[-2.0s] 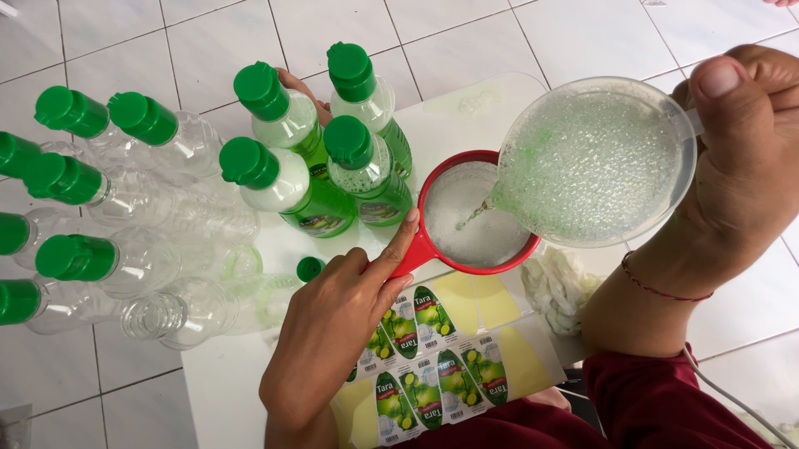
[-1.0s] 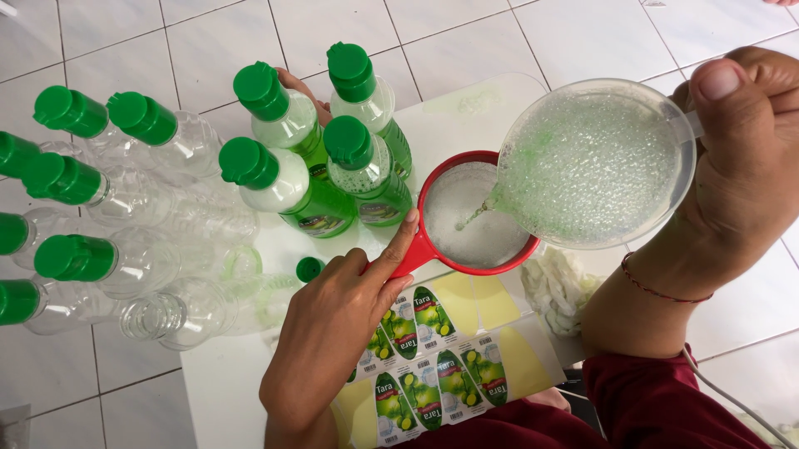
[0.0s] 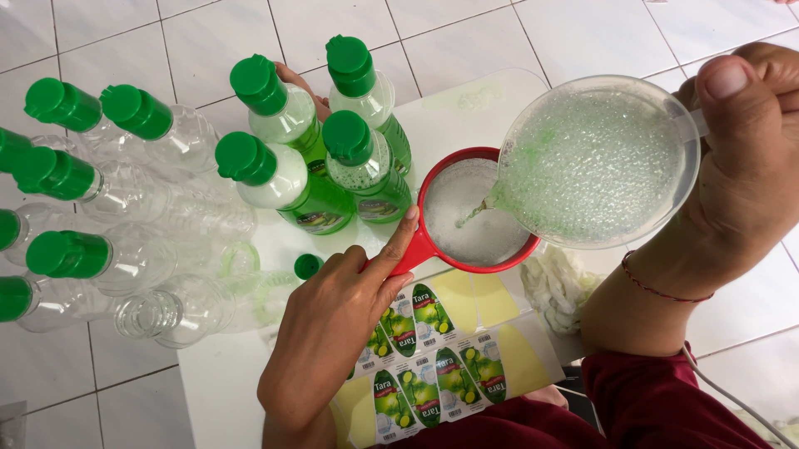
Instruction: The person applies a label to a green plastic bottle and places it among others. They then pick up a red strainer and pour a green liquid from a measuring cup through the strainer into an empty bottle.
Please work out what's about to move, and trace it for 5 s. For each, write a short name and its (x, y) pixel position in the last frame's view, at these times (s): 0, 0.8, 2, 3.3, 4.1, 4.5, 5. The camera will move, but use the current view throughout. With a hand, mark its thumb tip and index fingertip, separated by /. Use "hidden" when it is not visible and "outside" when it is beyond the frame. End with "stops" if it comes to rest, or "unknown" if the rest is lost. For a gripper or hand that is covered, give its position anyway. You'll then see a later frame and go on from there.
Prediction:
clear plastic measuring cup: (599, 162) (599, 162) (597, 161) (598, 163) (607, 167) (611, 172) (616, 173)
right hand: (726, 67)/(711, 108) (727, 71)/(713, 104) (724, 66)/(715, 107) (730, 73)/(720, 110) (735, 81)/(733, 111) (740, 83)/(743, 114) (743, 83)/(749, 128)

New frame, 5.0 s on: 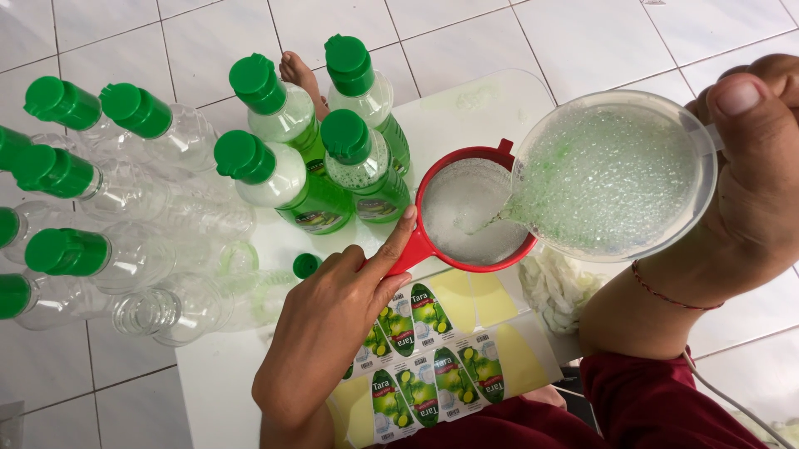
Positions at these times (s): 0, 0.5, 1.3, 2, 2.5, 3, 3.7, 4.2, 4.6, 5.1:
clear plastic measuring cup: (613, 176) (604, 170) (597, 165) (592, 163) (590, 164) (590, 165) (590, 166) (589, 169) (588, 173) (588, 175)
right hand: (737, 89)/(743, 133) (723, 95)/(734, 131) (693, 103)/(717, 130) (675, 106)/(699, 131) (673, 107)/(695, 135) (670, 109)/(695, 136) (665, 118)/(694, 144) (658, 123)/(688, 149) (664, 124)/(694, 150) (666, 126)/(699, 151)

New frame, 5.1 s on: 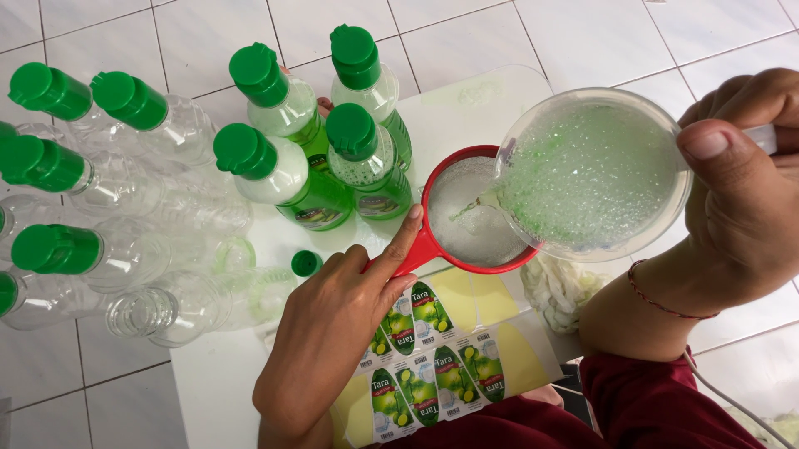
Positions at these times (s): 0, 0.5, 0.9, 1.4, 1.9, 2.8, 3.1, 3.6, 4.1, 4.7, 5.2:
right hand: (678, 126)/(710, 152) (679, 129)/(713, 154) (679, 132)/(714, 157) (680, 138)/(715, 162) (676, 140)/(712, 162) (661, 148)/(702, 150) (661, 151)/(702, 149) (661, 143)/(704, 149) (673, 141)/(710, 152) (675, 143)/(714, 157) (673, 149)/(715, 160)

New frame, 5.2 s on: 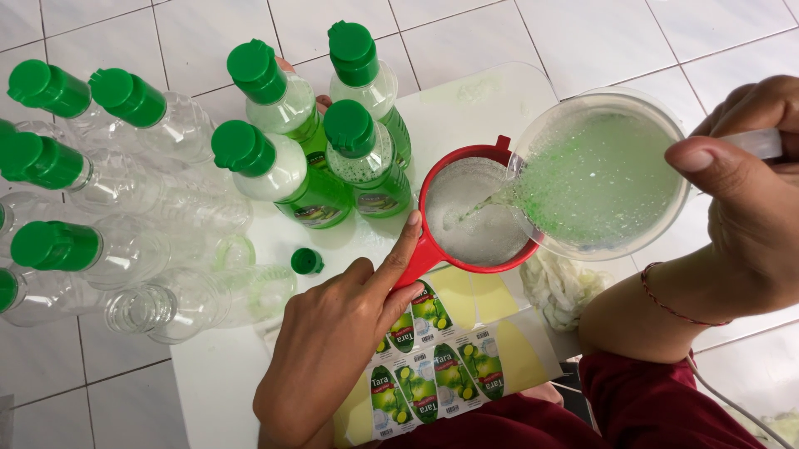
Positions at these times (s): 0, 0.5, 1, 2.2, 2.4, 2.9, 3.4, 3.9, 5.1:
clear plastic measuring cup: (601, 176) (599, 175) (599, 176) (601, 178) (602, 178) (603, 176) (594, 181) (589, 179) (584, 174)
left hand: (417, 290)/(412, 215) (427, 301)/(414, 224) (426, 301)/(412, 222) (412, 284)/(409, 212) (409, 282)/(408, 211) (406, 276)/(412, 209) (396, 271)/(411, 209) stops
right hand: (671, 147)/(713, 157) (670, 144)/(709, 157) (668, 145)/(708, 160) (672, 144)/(706, 160) (674, 143)/(706, 161) (675, 141)/(710, 160) (656, 149)/(698, 171) (651, 146)/(697, 170) (661, 116)/(694, 164)

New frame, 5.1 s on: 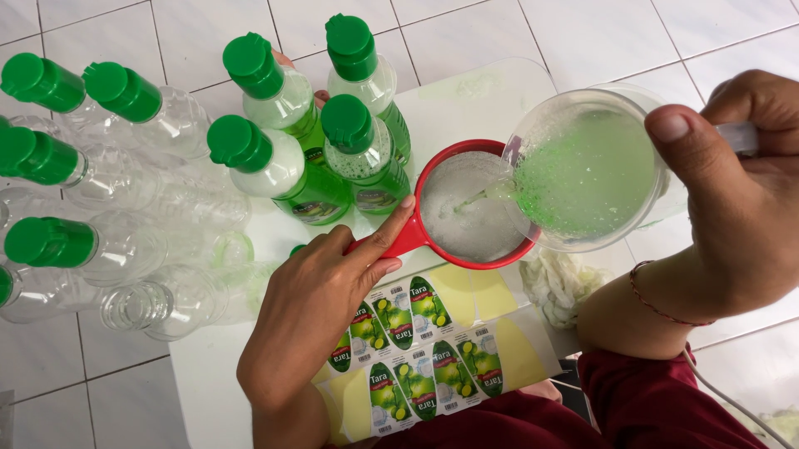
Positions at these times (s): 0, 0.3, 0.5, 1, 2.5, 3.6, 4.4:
right hand: (664, 112)/(697, 162) (663, 111)/(695, 158) (658, 110)/(693, 159) (652, 114)/(687, 159) (644, 118)/(684, 159) (641, 119)/(680, 159) (638, 120)/(683, 160)

